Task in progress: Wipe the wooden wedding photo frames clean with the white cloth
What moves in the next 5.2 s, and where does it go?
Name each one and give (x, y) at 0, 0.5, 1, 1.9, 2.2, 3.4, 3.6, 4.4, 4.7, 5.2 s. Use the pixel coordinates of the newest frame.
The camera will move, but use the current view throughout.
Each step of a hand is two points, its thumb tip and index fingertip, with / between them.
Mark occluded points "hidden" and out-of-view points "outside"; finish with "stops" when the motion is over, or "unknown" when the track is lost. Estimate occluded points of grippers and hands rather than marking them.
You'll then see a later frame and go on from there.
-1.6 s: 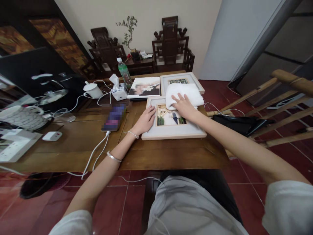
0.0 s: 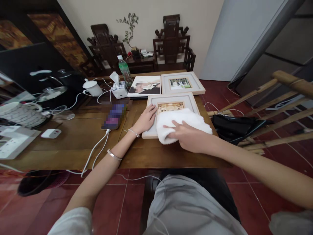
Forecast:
white folded cloth: (183, 125) (182, 98) (178, 125) (168, 113) (170, 124) (202, 92) (208, 105) (207, 103) (216, 119) (174, 122)
left hand: (155, 114)/(159, 108) (155, 114)/(159, 108) (155, 110)/(159, 106) (149, 104)/(152, 96) (156, 109)/(155, 101) (155, 114)/(159, 109) stops
right hand: (183, 136)/(169, 139) (180, 111)/(170, 109) (175, 137)/(163, 139) (160, 126)/(156, 126) (161, 136)/(157, 139) (194, 100)/(188, 99) (201, 114)/(195, 118) (200, 113)/(194, 116) (207, 131)/(200, 134) (162, 134)/(159, 138)

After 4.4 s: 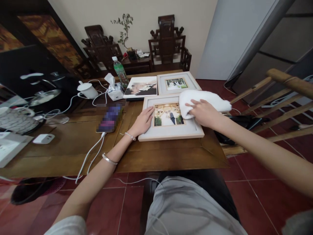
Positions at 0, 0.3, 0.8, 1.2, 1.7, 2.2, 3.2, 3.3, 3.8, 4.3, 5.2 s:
white folded cloth: (203, 103) (212, 119) (170, 123) (217, 120) (191, 92) (200, 123) (188, 120) (188, 126) (181, 94) (184, 130) (181, 126)
right hand: (196, 113)/(190, 116) (203, 131)/(197, 134) (158, 136)/(156, 140) (204, 130)/(196, 133) (185, 101)/(178, 99) (192, 135)/(186, 139) (183, 131)/(177, 133) (185, 136)/(177, 139) (176, 106)/(169, 104) (180, 142)/(173, 146) (176, 139)/(170, 144)

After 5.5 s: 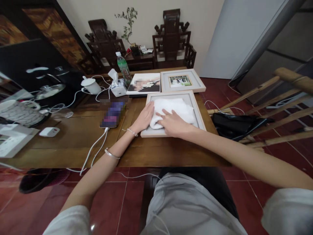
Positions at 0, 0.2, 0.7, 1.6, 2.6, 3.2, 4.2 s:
white folded cloth: (173, 113) (168, 97) (168, 116) (167, 119) (167, 91) (205, 104) (207, 113)
left hand: (154, 107)/(156, 102) (154, 107)/(154, 99) (149, 103)/(155, 99) (148, 102)/(156, 99) (160, 113)/(162, 113) (158, 113)/(161, 111) (158, 112)/(159, 106)
right hand: (166, 125)/(158, 124) (158, 109)/(155, 107) (160, 130)/(156, 131) (155, 134)/(150, 131) (164, 101)/(157, 99) (199, 115)/(192, 118) (204, 126)/(193, 126)

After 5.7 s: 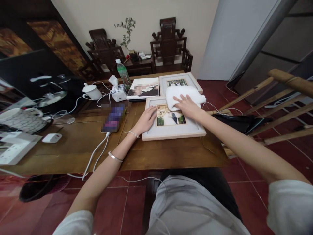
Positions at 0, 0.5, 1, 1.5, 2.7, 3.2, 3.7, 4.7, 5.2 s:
white folded cloth: (184, 97) (190, 124) (183, 97) (193, 123) (188, 124) (185, 100) (183, 121) (176, 125) (168, 99)
left hand: (156, 114)/(159, 108) (157, 114)/(159, 109) (156, 114)/(158, 109) (156, 114)/(159, 110) (156, 114)/(157, 109) (155, 114)/(155, 107) (155, 113)/(156, 107) (155, 111)/(157, 108) (153, 107)/(153, 102)
right hand: (182, 107)/(174, 107) (189, 139)/(175, 139) (179, 109)/(171, 106) (199, 137)/(181, 139) (187, 136)/(174, 138) (181, 111)/(174, 108) (182, 133)/(169, 133) (173, 137)/(163, 140) (161, 110)/(155, 108)

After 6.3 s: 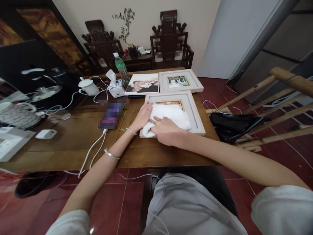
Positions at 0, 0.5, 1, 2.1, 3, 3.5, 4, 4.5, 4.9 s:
white folded cloth: (167, 119) (198, 117) (185, 118) (215, 124) (213, 126) (166, 127) (166, 105) (158, 94) (174, 91)
left hand: (152, 106)/(154, 104) (154, 107)/(155, 105) (153, 112)/(156, 107) (154, 112)/(156, 108) (154, 112)/(157, 107) (148, 103)/(154, 104) (151, 104)/(152, 98) (157, 113)/(161, 111) (156, 113)/(160, 110)
right hand: (158, 132)/(154, 134) (190, 130)/(183, 132) (178, 133)/(170, 132) (211, 137)/(198, 137) (210, 140)/(196, 137) (154, 142)/(150, 141) (156, 116)/(151, 114) (153, 102)/(148, 103) (170, 100)/(164, 101)

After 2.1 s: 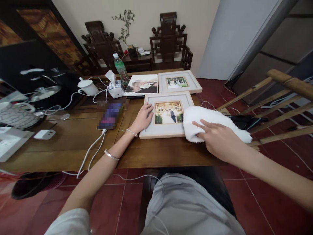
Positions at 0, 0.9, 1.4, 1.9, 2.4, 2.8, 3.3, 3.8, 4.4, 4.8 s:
white folded cloth: (213, 125) (212, 127) (165, 128) (165, 106) (158, 95) (173, 92) (204, 106) (195, 98) (191, 125) (185, 90)
left hand: (153, 112)/(156, 108) (153, 112)/(156, 108) (147, 103)/(154, 104) (150, 105)/(151, 99) (156, 113)/(160, 112) (156, 114)/(159, 110) (155, 114)/(158, 111) (155, 113)/(157, 112) (154, 113)/(156, 110) (153, 113)/(156, 109)
right hand: (209, 138)/(197, 138) (208, 140)/(195, 137) (153, 143)/(149, 141) (156, 116)/(151, 114) (152, 102)/(147, 103) (169, 100)/(164, 101) (196, 116)/(192, 118) (191, 106)/(182, 104) (205, 139)/(184, 139) (182, 101)/(173, 100)

